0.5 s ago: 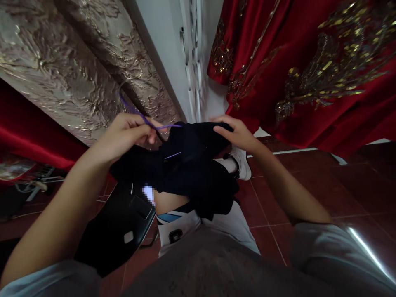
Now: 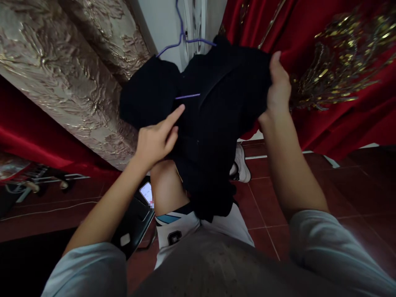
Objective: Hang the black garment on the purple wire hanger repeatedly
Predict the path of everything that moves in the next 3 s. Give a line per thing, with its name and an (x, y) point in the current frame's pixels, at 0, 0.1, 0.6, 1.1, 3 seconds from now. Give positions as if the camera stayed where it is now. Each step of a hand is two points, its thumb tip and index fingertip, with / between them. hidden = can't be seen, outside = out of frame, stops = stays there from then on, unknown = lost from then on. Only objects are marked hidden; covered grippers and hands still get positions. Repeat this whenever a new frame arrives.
black garment: (207, 124) (208, 132) (210, 136) (209, 137) (213, 137)
purple wire hanger: (184, 43) (191, 56) (197, 73) stops
left hand: (177, 131)/(180, 113) (181, 136)/(183, 123) (194, 149)/(187, 140) (193, 163)/(187, 157) (168, 136)/(169, 144)
right hand: (273, 51)/(259, 59) (285, 63)/(271, 72) (216, 151)/(213, 157) (205, 160)/(207, 174) (205, 146)/(205, 156)

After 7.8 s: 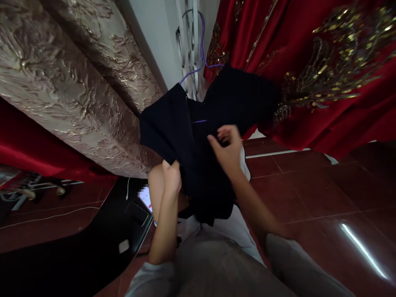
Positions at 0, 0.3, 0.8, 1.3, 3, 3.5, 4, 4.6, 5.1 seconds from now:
black garment: (201, 144) (203, 139) (205, 137) (198, 136) (222, 130) (224, 135) (212, 172) (208, 161) (202, 156)
left hand: (182, 157)/(183, 150) (179, 166)/(166, 158) (204, 169)/(206, 166) (205, 158)/(207, 159) (154, 127)/(167, 126) unknown
right hand: (214, 135)/(220, 130) (203, 162)/(206, 170) (203, 166)/(208, 175) (209, 89)/(208, 106) (210, 162)/(212, 168) (208, 162)/(212, 170) (187, 180)/(202, 137) (212, 113)/(209, 108) (219, 115)/(228, 123)

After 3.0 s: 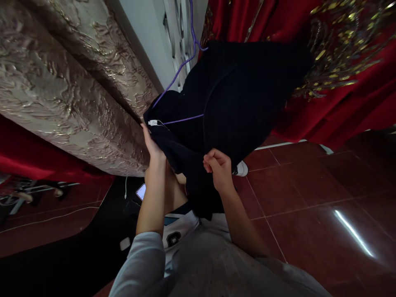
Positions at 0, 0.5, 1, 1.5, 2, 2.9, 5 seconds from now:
black garment: (217, 124) (218, 129) (206, 168) (203, 157) (197, 152) (201, 155) (212, 127)
purple wire hanger: (197, 51) (197, 51) (197, 51) (197, 51) (197, 51) hidden (185, 50)
right hand: (204, 158)/(207, 164) (203, 158)/(207, 166) (181, 177)/(196, 132) (206, 106)/(201, 101) (213, 108)/(223, 116) (220, 111)/(230, 118) (264, 72)/(259, 79)

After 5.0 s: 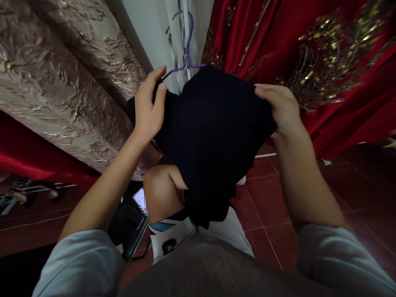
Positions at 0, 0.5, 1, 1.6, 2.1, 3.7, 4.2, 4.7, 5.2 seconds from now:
black garment: (210, 136) (196, 172) (180, 177) (193, 140) (196, 145) (198, 138) (201, 139) (206, 172) (201, 171)
purple wire hanger: (187, 67) (159, 125) (133, 129) (155, 64) (179, 72) (175, 73) stops
left hand: (170, 87)/(167, 73) (167, 130)/(172, 121) (139, 133)/(137, 117) (183, 152)/(183, 131) (182, 158)/(184, 153) (199, 148)/(189, 140) (129, 98)/(134, 101) (174, 139)/(173, 142) unknown
right hand: (259, 88)/(254, 94) (185, 186)/(198, 188) (213, 121)/(213, 125) (247, 67)/(242, 75) (260, 100)/(260, 96) (190, 69)/(189, 100) (187, 132)/(188, 143) (189, 156)/(194, 148) (192, 126)/(190, 125)

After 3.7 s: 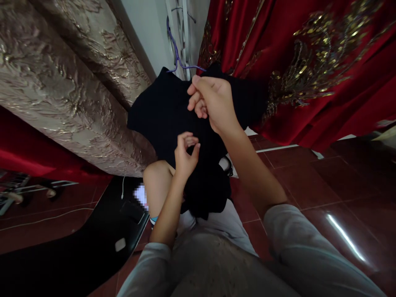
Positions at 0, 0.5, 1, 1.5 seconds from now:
black garment: (198, 132) (201, 134) (205, 166) (201, 164)
left hand: (199, 142)/(189, 134) (129, 93)/(134, 96) (174, 134)/(173, 137) unknown
right hand: (191, 63)/(189, 94) (187, 127)/(188, 137) (189, 150)/(193, 142) (192, 121)/(189, 120)

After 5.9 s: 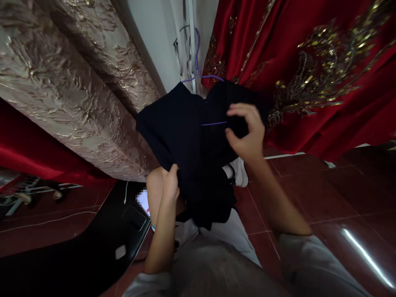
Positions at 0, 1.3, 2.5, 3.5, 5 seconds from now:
black garment: (201, 144) (199, 142) (215, 137) (212, 165) (215, 147)
left hand: (180, 167)/(177, 159) (204, 162)/(205, 164) (170, 135)/(171, 140) (192, 168)/(193, 163) (162, 98)/(162, 97)
right hand: (226, 132)/(226, 119) (207, 96)/(203, 111) (206, 148)/(205, 154) (199, 123)/(203, 124) (263, 95)/(262, 103)

